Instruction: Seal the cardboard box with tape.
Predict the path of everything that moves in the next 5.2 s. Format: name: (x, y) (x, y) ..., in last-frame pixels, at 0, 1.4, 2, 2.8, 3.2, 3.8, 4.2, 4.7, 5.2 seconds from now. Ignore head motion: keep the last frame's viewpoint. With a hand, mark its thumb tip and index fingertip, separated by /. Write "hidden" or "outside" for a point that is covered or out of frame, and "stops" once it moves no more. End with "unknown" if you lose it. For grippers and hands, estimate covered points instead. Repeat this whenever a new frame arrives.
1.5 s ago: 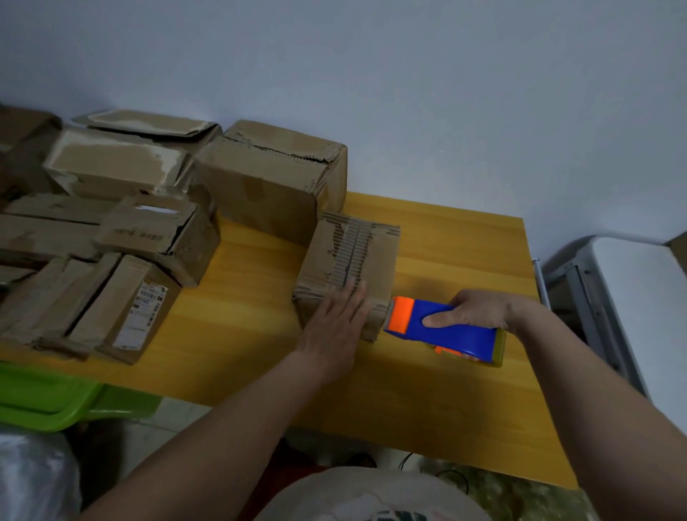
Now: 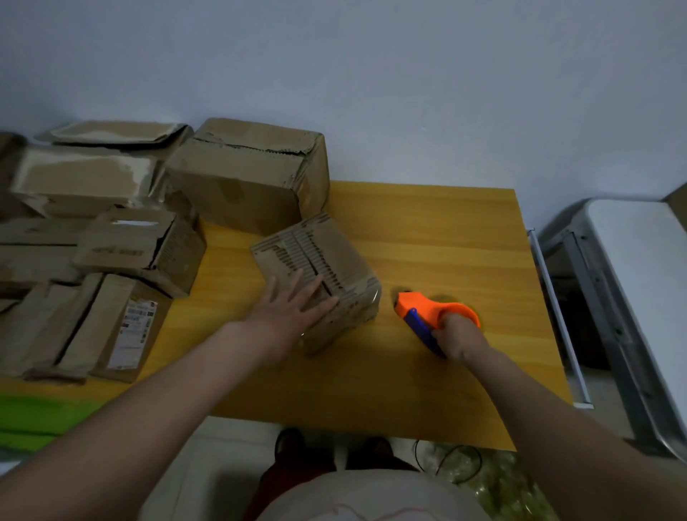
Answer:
cardboard box with torn corrugated seam: (319, 277) (298, 293) (304, 299) (294, 297) (287, 296) (287, 296) (291, 302) (307, 297) (335, 287)
left hand: (293, 350)/(335, 287) (349, 355)/(335, 264) (335, 345)/(334, 266) (337, 336)/(316, 261) (336, 331)/(305, 260) (321, 336)/(314, 270) (262, 279)/(243, 245) (265, 296)/(251, 294) (356, 341)/(349, 293)
right hand: (437, 332)/(444, 331) (385, 231)/(384, 231) (366, 254)/(335, 265) (333, 281)/(321, 289) (345, 292)/(335, 294) (365, 288)/(359, 290) (360, 281)/(382, 291) (330, 273)/(350, 249) (416, 331)/(431, 327)

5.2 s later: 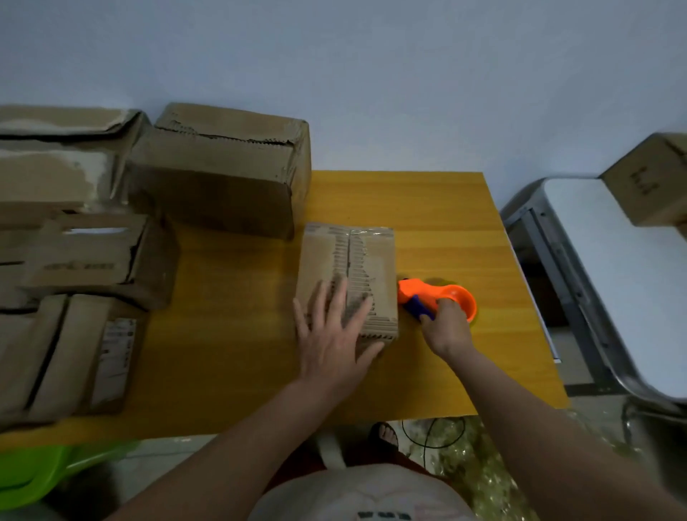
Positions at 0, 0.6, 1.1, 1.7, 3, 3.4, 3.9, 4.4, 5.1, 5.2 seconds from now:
cardboard box with torn corrugated seam: (347, 283) (373, 272) (387, 237) stops
orange and blue tape dispenser: (435, 300) (446, 280) (475, 288) (456, 309) (436, 267) (436, 265) (459, 266) (471, 266) (496, 266) (494, 266)
left hand: (382, 336)/(368, 288) (407, 313)/(403, 276) (435, 229)/(452, 242) (407, 279)/(417, 282) (333, 265)/(337, 270) (332, 269)/(316, 279) (365, 290)/(366, 251) (395, 301)/(402, 252) (412, 301)/(423, 251) (410, 301)/(421, 253)
right hand: (425, 317)/(436, 310) (455, 297)/(469, 307) (515, 310)/(499, 308) (475, 325)/(461, 330) (407, 256)/(428, 262) (402, 256)/(411, 251) (437, 264)/(455, 269) (449, 263)/(464, 269) (480, 268)/(485, 272) (478, 268)/(486, 272)

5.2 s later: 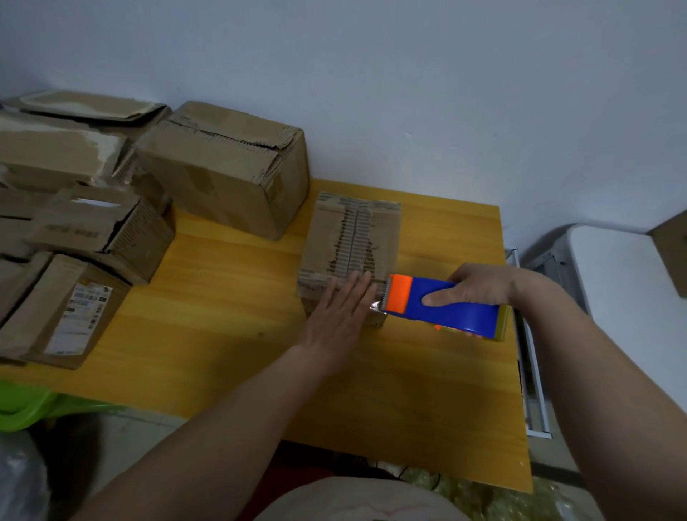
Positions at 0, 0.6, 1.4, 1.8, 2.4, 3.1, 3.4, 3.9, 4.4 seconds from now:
cardboard box with torn corrugated seam: (350, 254) (351, 254) (332, 268) (305, 290) (300, 293) stops
orange and blue tape dispenser: (444, 305) (472, 314) (447, 334) (432, 343) (445, 347) stops
left hand: (355, 325)/(373, 276) (356, 326)/(373, 274) (381, 332)/(376, 274) (334, 359)/(338, 287) (336, 355)/(332, 294) (355, 346)/(331, 269) (338, 345)/(323, 269) (339, 342)/(324, 268) (341, 341)/(323, 267)
right hand: (419, 303)/(439, 310) (441, 314)/(476, 316) (435, 325)/(458, 346) (428, 345)/(449, 353) (359, 255)/(352, 250) (375, 243)/(381, 231) (341, 255)/(361, 238) (345, 247)/(341, 263) (355, 299)/(363, 285)

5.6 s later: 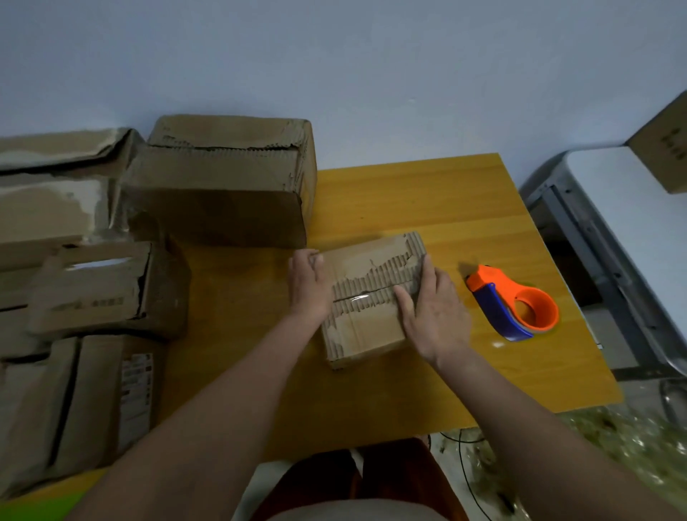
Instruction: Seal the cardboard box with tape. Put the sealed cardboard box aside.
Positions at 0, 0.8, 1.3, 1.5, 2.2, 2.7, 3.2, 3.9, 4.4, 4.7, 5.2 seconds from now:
cardboard box with torn corrugated seam: (370, 298) (365, 296) (374, 297) (367, 295) (473, 205) (464, 191) (465, 168) (484, 157) stops
small cardboard box with white strip: (107, 290) (107, 290) (107, 290) (107, 290) (107, 290) (107, 290) (107, 290) (107, 290) (107, 290) (119, 289) (220, 271)
left hand: (319, 255)/(317, 252) (325, 314)/(302, 298) (322, 323)/(293, 307) (352, 357)/(322, 319) (488, 219)/(468, 187) (470, 228)/(485, 177) (481, 196)/(478, 155) (266, 292)/(252, 259) (68, 337)/(27, 310) (58, 330)/(15, 311) (164, 291)/(162, 285)
right hand: (400, 283)/(431, 252) (409, 266)/(419, 291) (437, 288)/(442, 280) (434, 300)/(428, 294) (562, 187)/(557, 182) (562, 199)/(553, 174) (554, 159)/(545, 141) (318, 262)/(310, 242) (159, 333)/(161, 300) (126, 325)/(148, 286) (222, 283)/(236, 273)

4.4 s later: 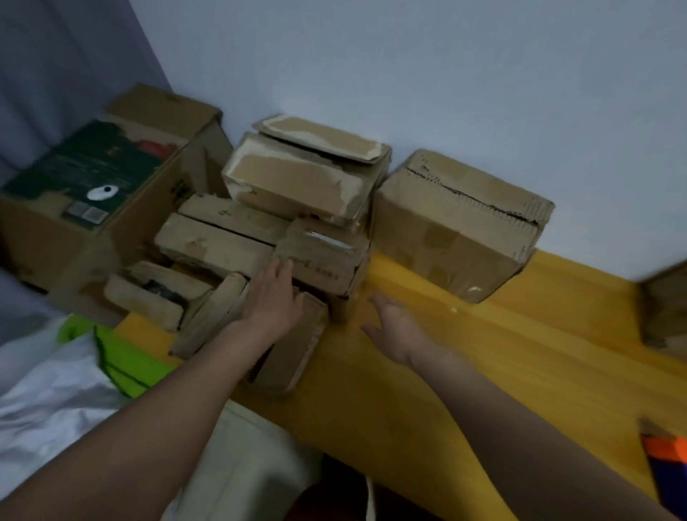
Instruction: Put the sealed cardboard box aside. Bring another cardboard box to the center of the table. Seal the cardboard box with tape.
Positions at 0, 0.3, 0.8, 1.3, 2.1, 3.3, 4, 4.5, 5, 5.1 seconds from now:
orange and blue tape dispenser: (668, 467) (668, 467) (668, 467) (668, 467) (668, 467) (664, 436) (669, 467) (636, 454) (655, 479) (657, 482)
small cardboard box with white strip: (321, 263) (327, 265) (403, 292) (506, 380) (540, 418) (536, 428) stops
left hand: (304, 290)/(287, 255) (295, 278)/(272, 249) (375, 290)/(369, 282) (495, 397)/(485, 378) (586, 446)/(568, 386) (637, 384)/(613, 373) (625, 394)/(613, 390) (572, 376)/(565, 377) (572, 377)/(567, 383) (568, 379)/(563, 383)
right hand: (362, 323)/(367, 295) (340, 301)/(358, 277) (423, 309)/(429, 304) (560, 407)/(576, 409) (641, 451)/(645, 467) outside outside/(673, 484) (684, 478)/(639, 461) outside/(670, 494) outside/(669, 495)

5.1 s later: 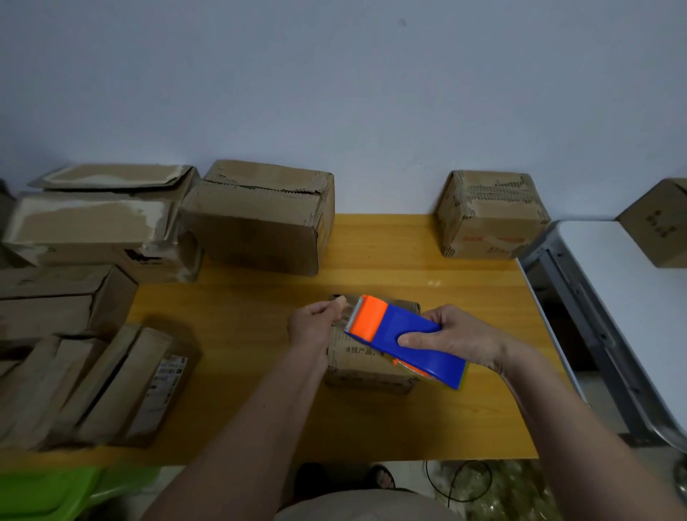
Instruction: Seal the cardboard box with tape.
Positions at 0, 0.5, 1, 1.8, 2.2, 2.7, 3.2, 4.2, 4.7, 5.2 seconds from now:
orange and blue tape dispenser: (406, 342) (407, 353) (401, 335) (392, 333) (392, 332) (396, 328) (428, 323) (454, 327) (452, 330) (466, 337)
small cardboard box with white strip: (367, 352) (367, 352) (367, 352) (376, 342) (374, 341) (378, 343) (373, 338) stops
left hand: (342, 298)/(339, 302) (321, 313)/(319, 315) (314, 320)/(313, 322) (321, 328)/(332, 345) (328, 342)/(321, 318) (364, 382)/(341, 299) (359, 366)/(337, 301) (341, 316)/(338, 293) (352, 301)/(324, 289) (340, 299)/(330, 297)
right hand: (399, 341)/(400, 345) (397, 353)/(402, 357) (376, 333)/(397, 332) (361, 325)/(389, 326) (360, 326)/(387, 325) (363, 313)/(394, 321) (399, 318)/(427, 323) (435, 321)/(450, 327) (436, 322)/(448, 329) (456, 336)/(472, 344)

